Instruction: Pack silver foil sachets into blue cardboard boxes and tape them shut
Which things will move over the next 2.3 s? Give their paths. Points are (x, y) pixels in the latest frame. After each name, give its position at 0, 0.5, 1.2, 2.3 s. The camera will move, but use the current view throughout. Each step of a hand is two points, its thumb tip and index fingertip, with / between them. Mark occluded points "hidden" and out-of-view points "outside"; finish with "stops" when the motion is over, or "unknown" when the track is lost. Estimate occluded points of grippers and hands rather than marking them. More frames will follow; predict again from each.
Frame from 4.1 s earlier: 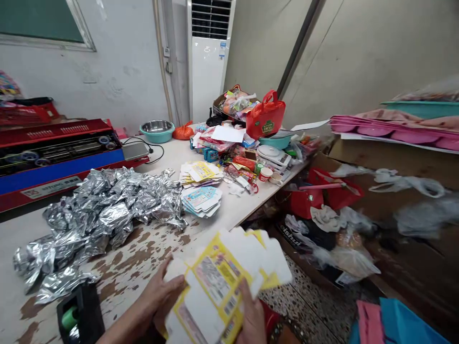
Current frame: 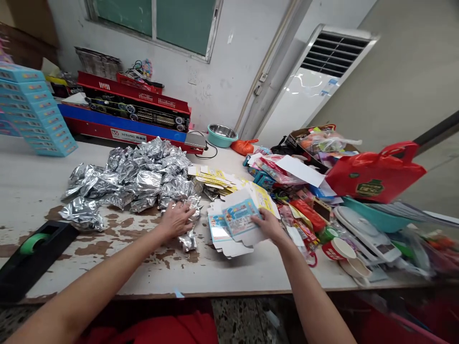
blue cardboard box: (241, 217) (200, 237) (147, 279) (114, 341)
silver foil sachet: (179, 210) (125, 217) (119, 226) (119, 226)
left hand: (193, 221)/(195, 210) (133, 215)/(129, 207) (135, 270)/(123, 254) (128, 285)/(139, 282)
right hand: (251, 217)/(253, 216) (213, 232)/(215, 230) (154, 276)/(154, 264) (132, 302)/(127, 309)

